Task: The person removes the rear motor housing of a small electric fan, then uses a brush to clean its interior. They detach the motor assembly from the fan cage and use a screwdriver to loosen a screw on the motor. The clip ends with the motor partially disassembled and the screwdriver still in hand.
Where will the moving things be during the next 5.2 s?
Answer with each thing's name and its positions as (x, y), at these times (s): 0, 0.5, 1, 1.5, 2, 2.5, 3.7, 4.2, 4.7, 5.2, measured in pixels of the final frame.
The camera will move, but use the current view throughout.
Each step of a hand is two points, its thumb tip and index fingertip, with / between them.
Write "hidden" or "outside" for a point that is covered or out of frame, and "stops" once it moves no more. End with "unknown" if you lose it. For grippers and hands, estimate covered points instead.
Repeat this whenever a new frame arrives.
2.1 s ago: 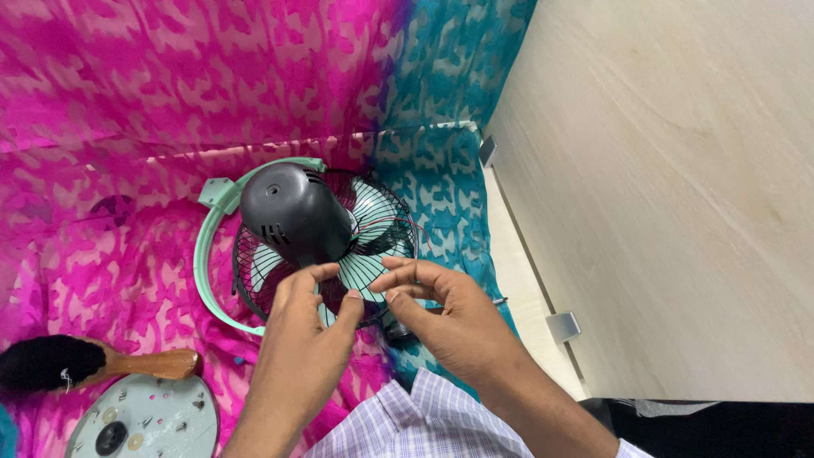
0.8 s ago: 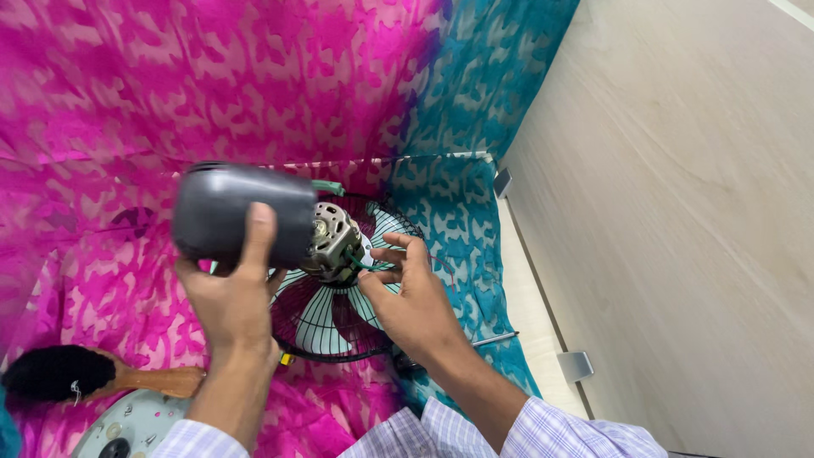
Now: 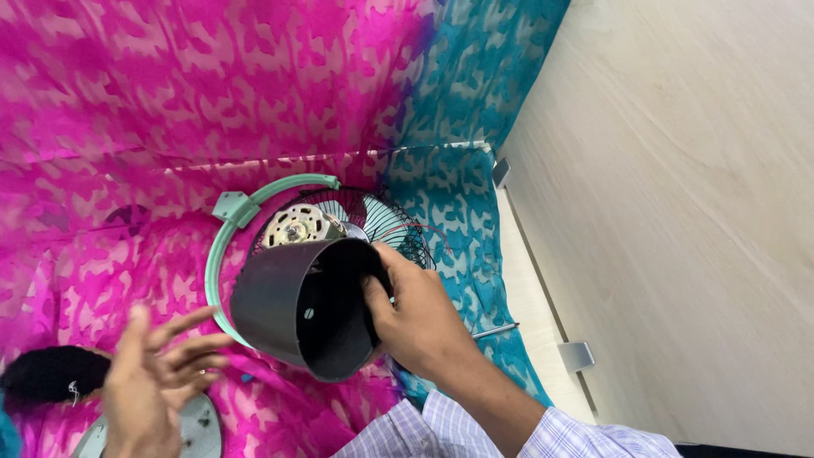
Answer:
black plastic motor housing: (312, 307) (309, 328) (322, 328) (314, 295) (255, 353) (269, 261) (228, 240) (286, 240) (281, 251) (266, 272)
wooden brush with black bristles: (76, 374) (76, 374) (124, 334) (137, 322) (310, 241) (363, 195) (343, 272) (353, 258) (371, 300) (353, 311)
left hand: (143, 318)/(198, 323) (173, 349)/(46, 380) (154, 331)/(90, 392) (125, 331)/(124, 342) (233, 337)/(252, 320) (139, 325)/(274, 250) (163, 235)/(224, 234) (262, 219)/(257, 223) (230, 257)/(257, 229) (194, 286)/(246, 270)
right hand: (357, 272)/(346, 261) (351, 303)/(347, 294) (367, 308)/(358, 312) (373, 285)/(351, 312) (321, 338)/(303, 343) (344, 250)/(337, 262) (375, 294)/(341, 286) (377, 299)/(355, 245) (393, 295)/(379, 309) (337, 340)/(321, 306)

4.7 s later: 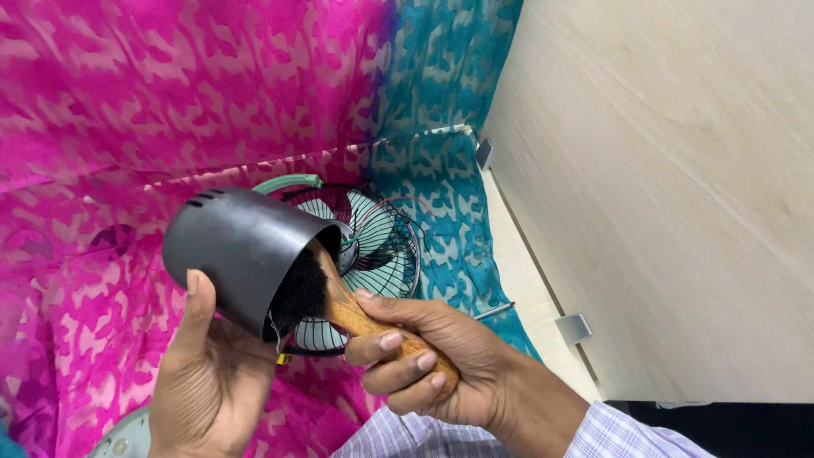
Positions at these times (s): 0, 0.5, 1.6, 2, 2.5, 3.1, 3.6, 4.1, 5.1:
black plastic motor housing: (251, 261) (243, 282) (154, 256) (204, 363) (195, 380) (222, 362) (203, 382) (196, 360) (195, 333)
wooden brush with black bristles: (341, 303) (292, 323) (248, 329) (258, 268) (273, 292) (294, 278) (247, 315) (269, 295) (275, 264)
left hand: (193, 274)/(223, 240) (165, 307)/(223, 283) (204, 328)/(198, 270) (212, 381)/(195, 298) (213, 416)/(192, 307) (248, 404)/(233, 305) (242, 374)/(228, 292) (247, 385)/(218, 284) (218, 322)/(196, 268)
right hand: (369, 293)/(356, 310) (318, 346)/(301, 311) (327, 352)/(285, 359) (333, 329)/(310, 270) (335, 334)/(315, 290) (356, 322)/(328, 274) (330, 360)/(299, 307) (335, 337)/(311, 283) (347, 318)/(324, 261)

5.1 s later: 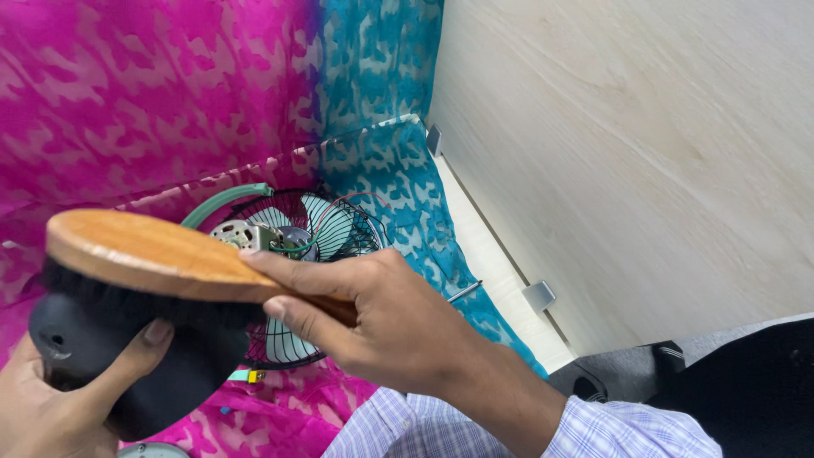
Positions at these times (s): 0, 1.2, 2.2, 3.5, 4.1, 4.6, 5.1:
black plastic motor housing: (137, 356) (143, 262) (154, 253) (143, 249) (178, 250) (172, 228) (233, 223)
wooden brush with black bristles: (188, 270) (235, 305) (233, 287) (241, 271) (254, 300) (252, 271) (296, 260)
left hand: (160, 341)/(131, 291) (26, 270)/(109, 201) (30, 287)/(123, 231) (26, 255)/(112, 212) (82, 247)/(142, 214) (41, 235)/(145, 191) (165, 216)/(206, 195)
right hand: (273, 313)/(246, 261) (280, 313)/(270, 356) (279, 330)/(240, 288) (306, 339)/(270, 288) (272, 340)/(245, 274) (304, 328)/(274, 283) (341, 317)/(305, 244)

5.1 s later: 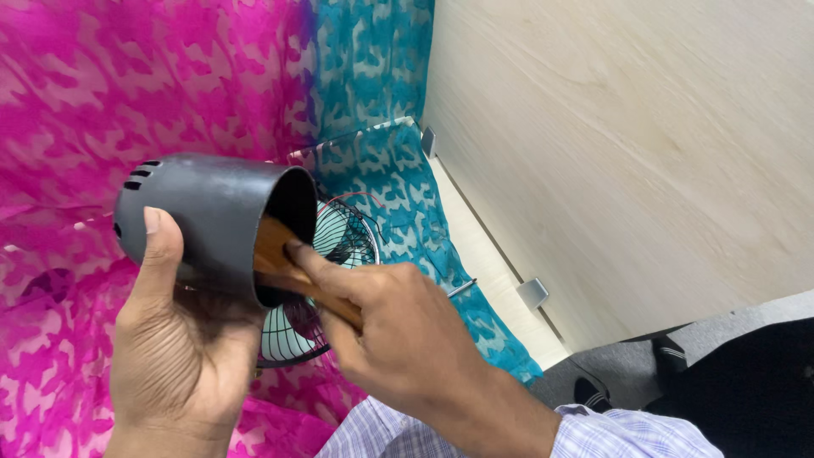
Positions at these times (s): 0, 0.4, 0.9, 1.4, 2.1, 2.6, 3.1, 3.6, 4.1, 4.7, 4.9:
black plastic motor housing: (216, 226) (122, 208) (221, 228) (228, 253) (239, 257) (178, 232) (118, 191) (263, 304) (267, 352) (293, 336) (281, 343)
wooden brush with black bristles: (282, 261) (257, 259) (300, 271) (269, 287) (291, 282) (285, 291) (330, 208) (312, 202) (295, 253) (327, 236) (314, 248)
left hand: (144, 222)/(189, 199) (14, 245)/(106, 204) (149, 242)/(215, 218) (128, 238)/(207, 222) (198, 243)/(228, 233) (128, 223)/(168, 205) (124, 202)/(89, 160) (275, 315)/(235, 223) (297, 382)/(260, 287) (303, 393)/(284, 281) (315, 368)/(290, 262)
right hand: (330, 316)/(291, 245) (314, 317)/(277, 310) (320, 312)/(291, 269) (300, 330)/(265, 268) (341, 318)/(299, 264) (319, 352)/(289, 314) (391, 234)/(372, 281) (389, 251)/(368, 203) (360, 286)/(341, 251) (371, 264)/(358, 224) (367, 278)/(353, 246)

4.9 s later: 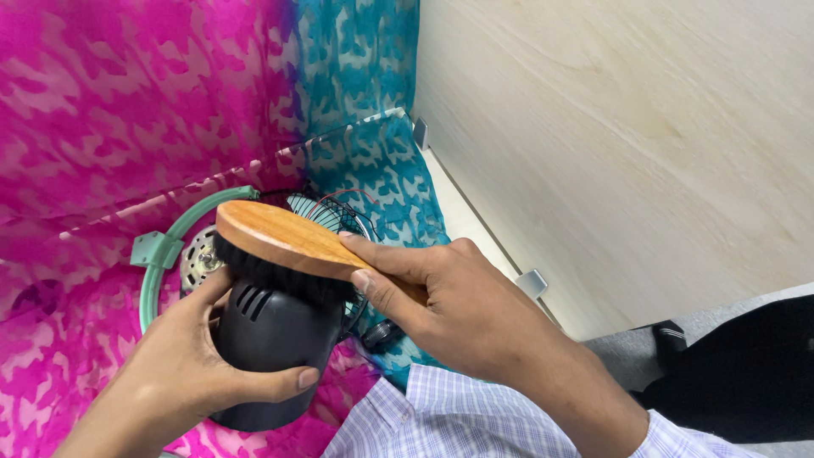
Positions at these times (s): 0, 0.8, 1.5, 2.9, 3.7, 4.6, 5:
black plastic motor housing: (275, 350) (254, 329) (256, 187) (65, 250) (72, 364) (77, 358) (76, 301)
wooden brush with black bristles: (305, 252) (310, 212) (342, 251) (398, 202) (395, 205) (412, 212) (397, 240)
left hand: (311, 375)/(281, 266) (279, 381)/(245, 265) (210, 188)/(267, 169) outside/(42, 242) (13, 375)/(78, 353) (11, 394)/(52, 363) (55, 417)/(72, 430)
right hand: (361, 281)/(346, 248) (359, 247)/(345, 195) (344, 266)/(321, 238) (424, 244)/(433, 198) (430, 240)/(433, 222) (441, 250)/(448, 224) (431, 257)/(416, 263)

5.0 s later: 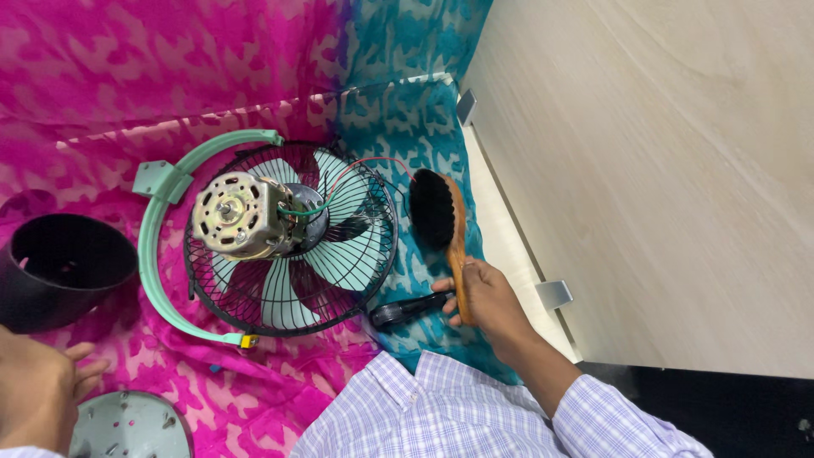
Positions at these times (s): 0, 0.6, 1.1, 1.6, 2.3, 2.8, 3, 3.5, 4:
wooden brush with black bristles: (445, 235) (440, 157) (405, 189) (477, 209) (454, 226) stops
metal fan motor with wires: (244, 215) (252, 215) (305, 217) (281, 209) (242, 190) (248, 193) (247, 201) (286, 214) (207, 197)
black-handled screwdriver: (425, 304) (425, 304) (425, 304) (425, 304) (438, 312) (488, 256) (477, 262) (458, 279) (434, 268)
black wire fan cage with mint blades: (291, 239) (291, 239) (304, 246) stops
left hand: (35, 339)/(50, 354) (299, 233)/(218, 207) (342, 252)/(284, 185) (317, 244)/(265, 184) (279, 211)/(237, 168) (274, 208)/(242, 175) (269, 219)/(237, 186) (324, 254)/(270, 187) (179, 199)/(205, 189)
right hand: (468, 257)/(447, 259) (458, 231)/(459, 204) (420, 234)/(419, 184) (476, 252)/(483, 214) (450, 322)/(436, 303) (484, 276)/(487, 258) (455, 273)/(476, 254) (426, 280)/(436, 282) (376, 267)/(412, 270)

